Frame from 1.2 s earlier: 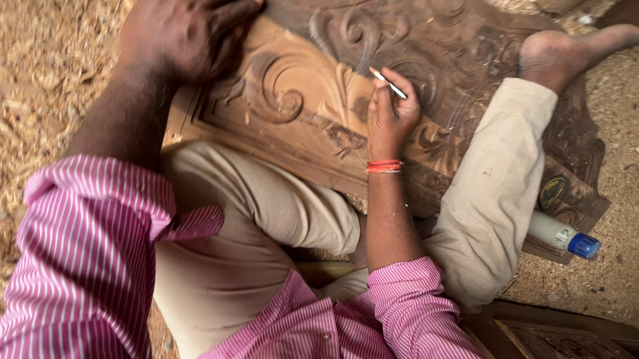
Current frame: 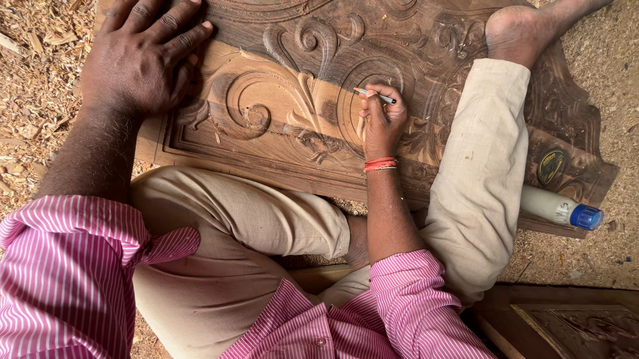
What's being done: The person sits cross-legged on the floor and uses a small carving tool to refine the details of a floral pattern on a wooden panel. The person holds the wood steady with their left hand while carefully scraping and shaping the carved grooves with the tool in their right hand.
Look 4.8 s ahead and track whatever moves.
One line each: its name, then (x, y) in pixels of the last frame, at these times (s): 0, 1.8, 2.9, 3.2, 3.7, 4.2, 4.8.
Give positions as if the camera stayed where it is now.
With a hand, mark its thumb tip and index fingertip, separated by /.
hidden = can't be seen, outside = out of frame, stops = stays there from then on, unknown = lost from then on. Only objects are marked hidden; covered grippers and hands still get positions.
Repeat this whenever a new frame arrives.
small white pencil-like tool: (374, 95) (375, 92) (384, 96) (416, 95) (413, 118) (423, 110) (420, 115)
left hand: (198, 58)/(208, 16) (171, 52)/(158, 37) unknown
right hand: (372, 90)/(370, 87) (374, 88)/(372, 85) (385, 92)/(383, 87) (424, 99)/(421, 92) (414, 114)/(412, 109) (432, 113)/(426, 108) (424, 114)/(420, 108)

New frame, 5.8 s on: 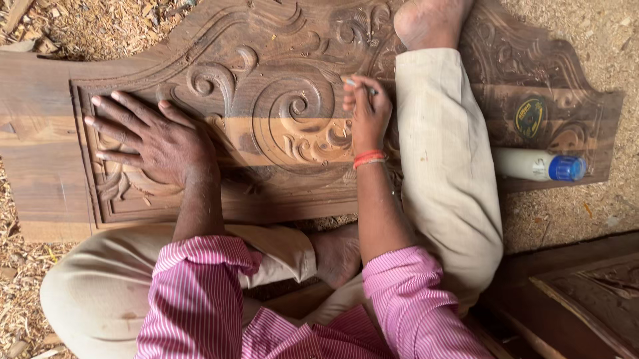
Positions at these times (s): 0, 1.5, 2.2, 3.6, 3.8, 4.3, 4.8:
small white pencil-like tool: (359, 86) (342, 29) (331, 31) (310, 46) (295, 50) (285, 57) (348, 49)
right hand: (358, 83)/(353, 79) (336, 26)/(333, 28) (325, 27)/(321, 28) (306, 42)/(302, 44) (290, 46)/(288, 49) (284, 53)/(280, 54) (342, 49)/(340, 45)

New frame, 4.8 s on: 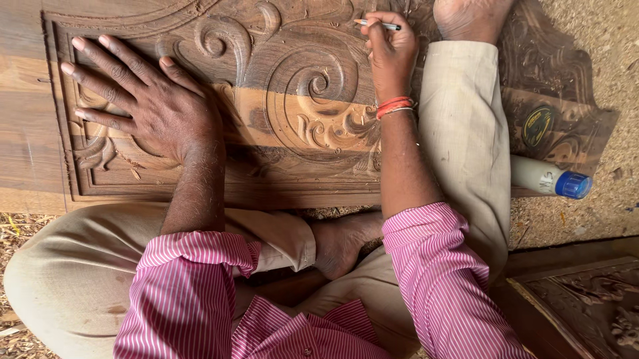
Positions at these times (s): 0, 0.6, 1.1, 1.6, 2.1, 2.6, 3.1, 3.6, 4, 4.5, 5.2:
small white pencil-like tool: (378, 24) (375, 4) (366, 8) (356, 13) (370, 14) (383, 16) hidden hidden hidden hidden hidden
right hand: (372, 22)/(370, 17) outside/(359, 9) (361, 0)/(359, 13) (357, 6)/(355, 18) (359, 5)/(356, 13) (377, 10)/(375, 13) (377, 7)/(373, 22) (374, 7)/(371, 22) (381, 7)/(385, 29) (373, 10)/(372, 24) (381, 11)/(383, 27)

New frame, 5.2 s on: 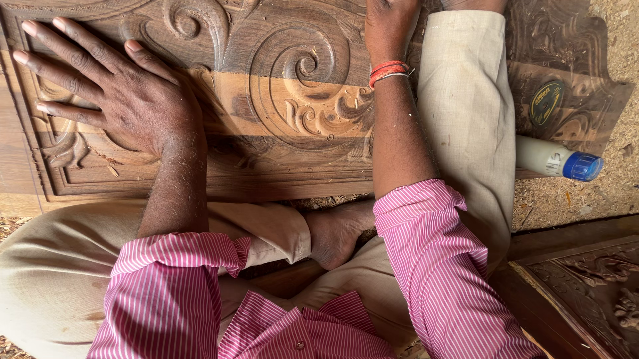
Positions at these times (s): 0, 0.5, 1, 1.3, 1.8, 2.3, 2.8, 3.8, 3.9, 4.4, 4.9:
small white pencil-like tool: hidden hidden hidden hidden hidden outside outside (407, 24) (407, 24) (400, 15) (392, 6)
right hand: outside/(376, 0) outside/(379, 8) outside/(373, 17) outside/(370, 18) outside/(362, 15) outside outside (406, 17)/(400, 13) (402, 19)/(399, 14) (362, 15)/outside (370, 6)/outside

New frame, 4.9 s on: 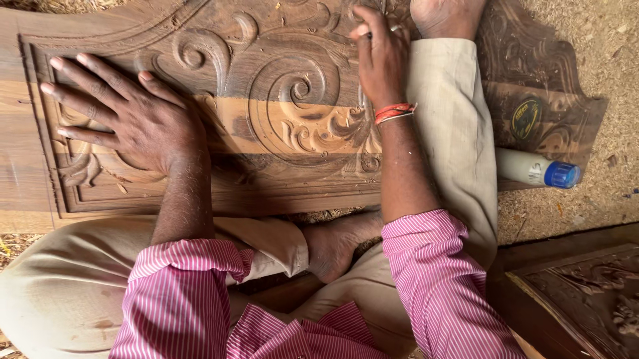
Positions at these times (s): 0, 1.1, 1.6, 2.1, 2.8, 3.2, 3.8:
small white pencil-like tool: (380, 31) (327, 19) (349, 25) (380, 26) (390, 16) hidden hidden
right hand: (360, 32)/(354, 13) (321, 14)/(319, 20) (346, 18)/(343, 24) (373, 22)/(373, 32) (382, 15)/(390, 26) (386, 11)/(392, 21) (388, 7)/(394, 11)

